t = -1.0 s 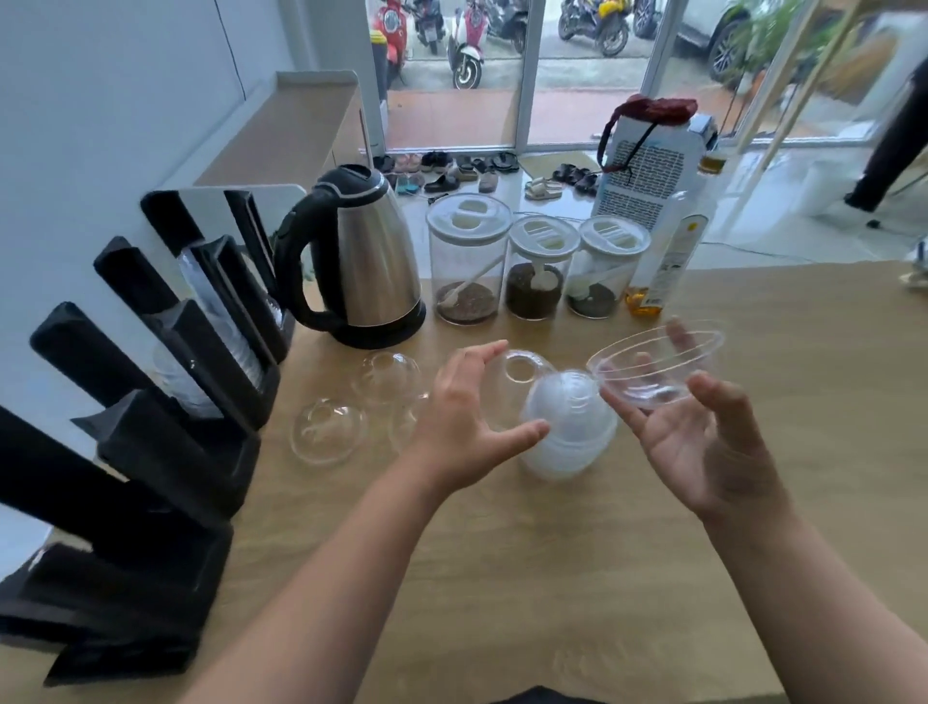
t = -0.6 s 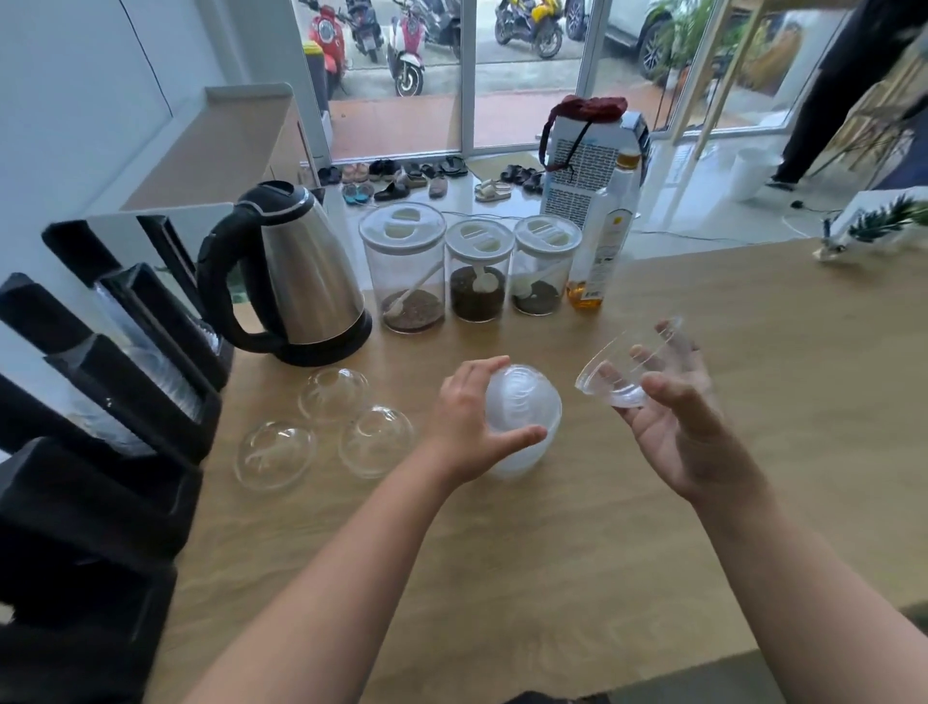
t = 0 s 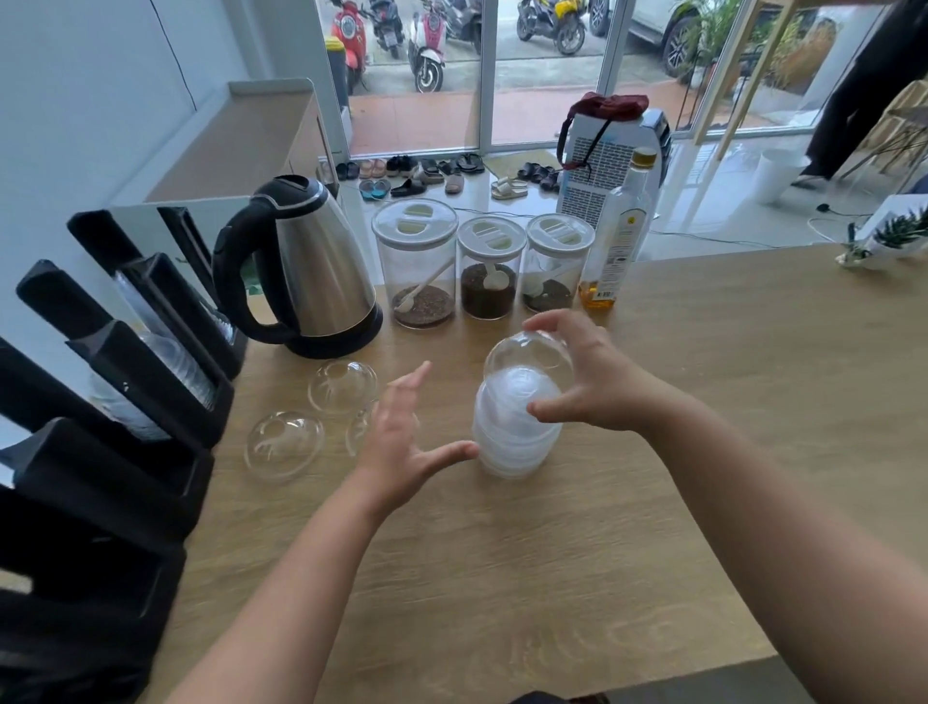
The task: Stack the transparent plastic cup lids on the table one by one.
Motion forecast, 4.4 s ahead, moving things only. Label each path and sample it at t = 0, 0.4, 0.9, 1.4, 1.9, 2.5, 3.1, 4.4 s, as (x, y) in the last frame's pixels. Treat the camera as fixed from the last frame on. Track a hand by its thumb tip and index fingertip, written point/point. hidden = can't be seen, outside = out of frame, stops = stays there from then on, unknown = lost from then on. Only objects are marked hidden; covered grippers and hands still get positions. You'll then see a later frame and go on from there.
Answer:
clear plastic dome lid: (528, 372) (518, 400) (509, 398) (509, 398) (509, 398) hidden hidden hidden
clear plastic dome lid: (283, 444) (283, 444) (283, 444) (285, 440) (317, 407) (446, 350) (521, 375) (525, 391)
clear plastic dome lid: (368, 433) (368, 433) (368, 433) (373, 433) (392, 387) (521, 397) hidden hidden
left hand: (479, 447)/(428, 361) (407, 450)/(370, 397) (311, 458)/(285, 423) (310, 450)/(253, 410) (343, 423)/(291, 372) (468, 374)/(425, 304) (546, 402)/(511, 328) (375, 402)/(345, 363)
right hand: (528, 412)/(521, 330) (518, 433)/(506, 356) (483, 416)/(475, 327) (351, 461)/(382, 387) (382, 427)/(395, 336) (505, 426)/(525, 349) (530, 436)/(565, 328) (526, 419)/(542, 343)

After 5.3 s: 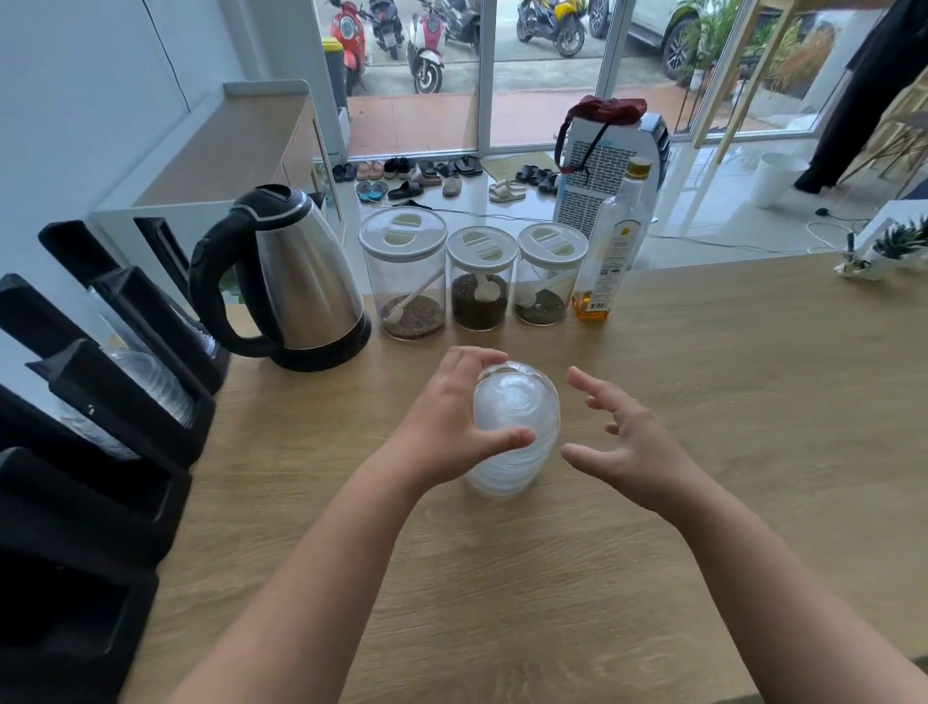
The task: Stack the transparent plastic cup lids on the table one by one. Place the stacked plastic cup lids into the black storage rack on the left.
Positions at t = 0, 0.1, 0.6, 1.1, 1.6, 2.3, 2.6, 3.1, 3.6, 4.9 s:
stack of clear plastic lids: (512, 433) (512, 433) (512, 433) (511, 432) (505, 428) (252, 336) outside outside outside (33, 341)
left hand: (536, 438)/(508, 359) (538, 445)/(514, 366) (473, 374)/(443, 374) (479, 383)/(522, 407) (470, 377)/(520, 407) (129, 291)/(245, 304) outside outside outside/(8, 268) outside/(61, 355)
right hand: (558, 453)/(565, 369) (569, 442)/(562, 370) (562, 363)/(540, 380) (536, 367)/(507, 398) (528, 362)/(495, 398) (265, 235)/(236, 301) outside outside outside/(51, 262) (74, 262)/(99, 267)

